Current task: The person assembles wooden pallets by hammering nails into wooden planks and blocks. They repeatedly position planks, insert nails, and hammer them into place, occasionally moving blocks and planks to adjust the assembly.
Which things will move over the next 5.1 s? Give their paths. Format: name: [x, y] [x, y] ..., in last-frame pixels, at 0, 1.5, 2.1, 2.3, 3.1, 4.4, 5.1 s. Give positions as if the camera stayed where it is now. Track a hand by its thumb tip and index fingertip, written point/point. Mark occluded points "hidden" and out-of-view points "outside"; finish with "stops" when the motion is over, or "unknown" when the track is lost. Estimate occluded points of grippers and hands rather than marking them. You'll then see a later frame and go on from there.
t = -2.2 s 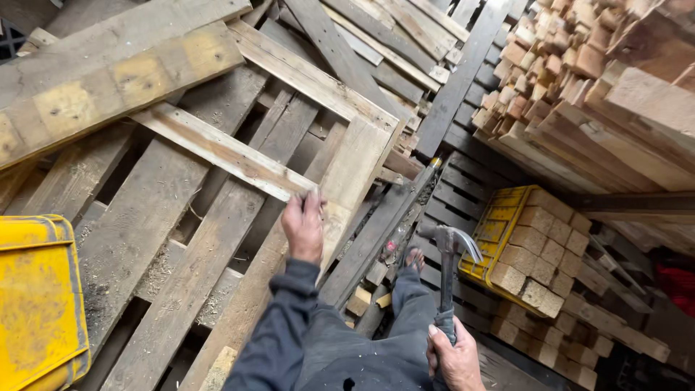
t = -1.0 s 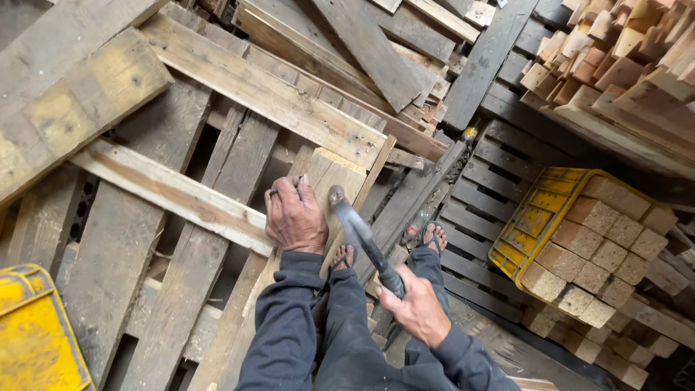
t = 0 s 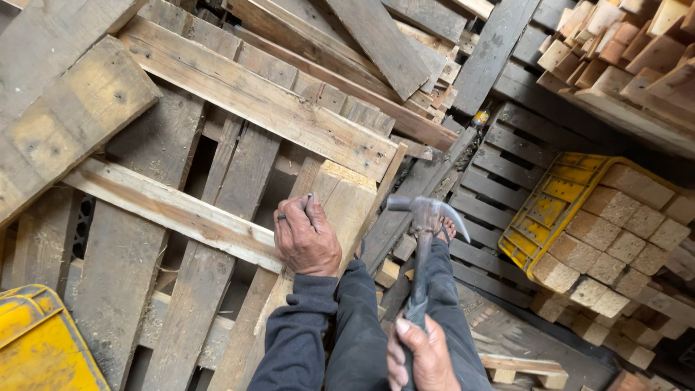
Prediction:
claw hammer: [420, 272] [435, 244] [413, 242] [637, 376] [412, 234] [418, 235] [420, 233]
handful of nails: [308, 203] [354, 184] [323, 177] [309, 174] [298, 172] [306, 220] [319, 179]
left hand: [314, 196]/[308, 201] [360, 183]/[358, 171] [332, 183]/[323, 159] [311, 171]/[306, 156] [297, 163]/[295, 157] [284, 193]/[298, 192] [331, 165]/[322, 160]
right hand: [403, 318]/[400, 327] [426, 297]/[423, 294] [416, 279]/[421, 283] outside/[510, 334] [412, 260]/[421, 273] [419, 277]/[422, 281] [424, 279]/[430, 283]

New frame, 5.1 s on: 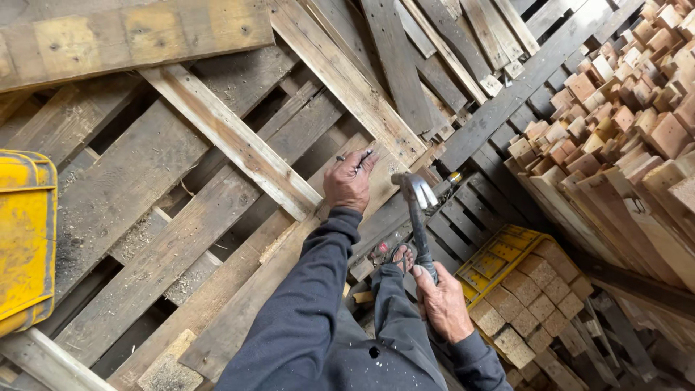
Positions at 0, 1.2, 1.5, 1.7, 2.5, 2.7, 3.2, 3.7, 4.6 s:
claw hammer: [419, 230] [490, 195] [672, 220] [408, 199] [420, 226] [415, 253] [418, 254] [404, 259] [321, 311]
handful of nails: [362, 163] [332, 155] [333, 149] [333, 147] hidden hidden hidden hidden hidden
left hand: [376, 155]/[369, 150] [336, 145]/[338, 141] [336, 143]/[338, 137] [336, 145]/[336, 134] [281, 152]/[295, 157] [285, 225]/[262, 212] [294, 261]/[251, 230] [300, 262]/[259, 225] [303, 269]/[261, 233]
right hand: [415, 266]/[414, 274] [458, 251]/[447, 236] [613, 242]/[559, 224] [421, 229]/[428, 238] [422, 266]/[422, 277] [421, 289]/[421, 301] [428, 290]/[430, 301] [412, 292]/[416, 297] [357, 329]/[362, 311]

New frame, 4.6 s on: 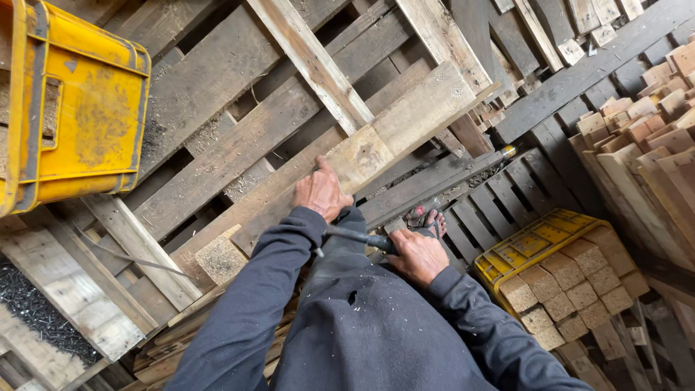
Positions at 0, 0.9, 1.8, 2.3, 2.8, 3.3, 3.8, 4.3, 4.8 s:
claw hammer: [358, 237] [450, 201] [403, 196] [413, 205] [410, 198] [405, 196] [403, 205] [412, 198] [403, 193]
handful of nails: hidden hidden [323, 177] [336, 188] [334, 183] [345, 162] [356, 165] [328, 150] [323, 143]
left hand: [347, 195]/[313, 154] [349, 192]/[318, 153] [316, 161]/[329, 157] [334, 170]/[338, 169] [334, 162]/[338, 171] [362, 156]/[356, 148] [370, 161]/[365, 154] [331, 141]/[335, 141] [322, 133]/[329, 134]
right hand: [390, 259]/[397, 245] [444, 239]/[445, 242] [408, 237]/[414, 243] [412, 241]/[414, 249] [411, 227]/[415, 239] [408, 229]/[407, 235] [406, 239]/[413, 248] [408, 236]/[413, 244] [418, 219]/[422, 232]

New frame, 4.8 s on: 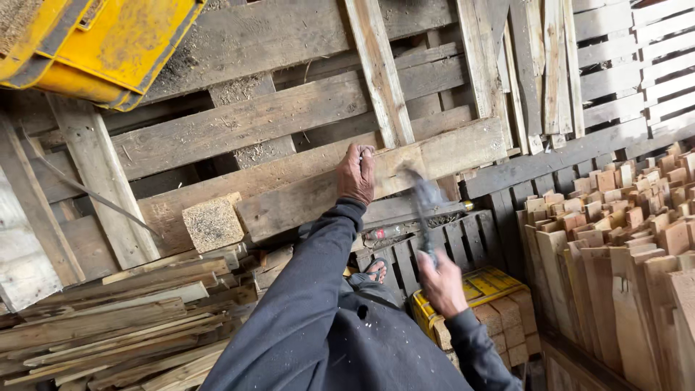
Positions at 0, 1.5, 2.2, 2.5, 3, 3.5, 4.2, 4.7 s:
claw hammer: [425, 223] [412, 222] [431, 214] [420, 207] [455, 181] [502, 140] [463, 184] [441, 209]
handful of nails: [363, 153] [345, 143] [359, 173] [362, 174] hidden hidden hidden hidden
left hand: [369, 144]/[370, 147] [350, 132]/[358, 133] [371, 167]/[368, 160] [372, 167]/[372, 160] [346, 139]/[335, 165] [346, 138]/[335, 166] [348, 138]/[337, 167] [351, 138]/[338, 147]
right hand: [436, 250]/[428, 262] [413, 252]/[414, 262] [421, 255]/[420, 263] [425, 250]/[423, 257] [456, 221]/[450, 226] [496, 205]/[479, 213] [548, 235]/[522, 224] [425, 241]/[421, 243]

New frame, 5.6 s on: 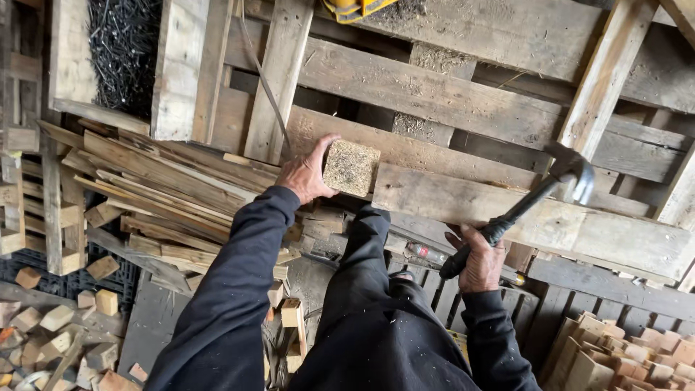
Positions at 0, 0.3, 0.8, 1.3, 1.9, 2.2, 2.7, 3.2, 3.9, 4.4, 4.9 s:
claw hammer: [523, 206] [544, 211] [529, 197] [526, 199] [527, 192] [529, 192] [529, 196] [529, 198] [527, 203] [529, 205] [484, 178]
long pale wooden plank: [527, 220] [531, 217] [532, 210] [531, 206] [534, 205] [538, 206] [533, 209] [536, 216] [533, 219] [540, 220] [538, 232]
square chipboard block: [351, 168] [370, 175] [374, 172] [375, 168] [379, 171] [377, 171] [381, 174] [380, 177] [388, 167] [403, 165] [403, 165]
left hand: [339, 195]/[338, 134] [367, 204]/[371, 140] [376, 204]/[368, 143] [385, 199]/[379, 135] [370, 176]/[371, 163] [372, 198]/[375, 138] [392, 210]/[394, 140] [393, 213]/[395, 144] [378, 208]/[380, 140] [387, 185]/[378, 174] [382, 199]/[377, 179]
right hand: [467, 229]/[474, 226] [477, 229]/[488, 227] [474, 220]/[480, 214] [474, 219]/[481, 213] [474, 217]/[481, 209] [477, 216]/[483, 210] [479, 220]/[483, 214] [481, 223]/[484, 218] [478, 226]/[481, 222] [478, 222]/[480, 218] [488, 219]/[502, 214]

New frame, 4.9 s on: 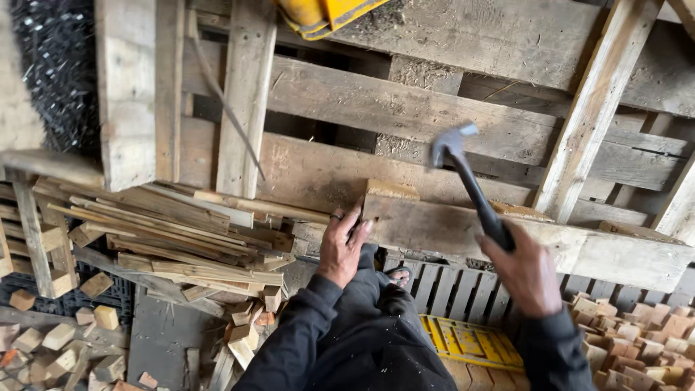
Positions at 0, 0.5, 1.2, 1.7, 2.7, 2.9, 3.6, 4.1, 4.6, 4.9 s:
claw hammer: [475, 195] [469, 147] stops
long pale wooden plank: [532, 244] [525, 243] [522, 241] [523, 240] [526, 229] [531, 228] [520, 226] [524, 226] [514, 229] [517, 236]
square chipboard block: [391, 192] [391, 192] [391, 192] [391, 192] [364, 210] [383, 209] [363, 207] [374, 205] [399, 219] [390, 223]
left hand: [368, 223]/[361, 200] [368, 232]/[360, 206] [367, 224]/[355, 218] [370, 197]/[365, 207] [394, 173]/[376, 182] [392, 173]/[374, 182] [391, 169]/[378, 176] [392, 167]/[378, 176] [376, 183]/[367, 183] [368, 199]/[362, 198]
right hand: [480, 240]/[494, 230] [437, 266]/[428, 251] [387, 255]/[393, 244] [378, 245]/[392, 217] [349, 232]/[388, 176] [374, 216]/[394, 190] [354, 229]/[384, 183] [372, 238]/[418, 192] [401, 234]/[417, 209] [390, 229]/[404, 211]

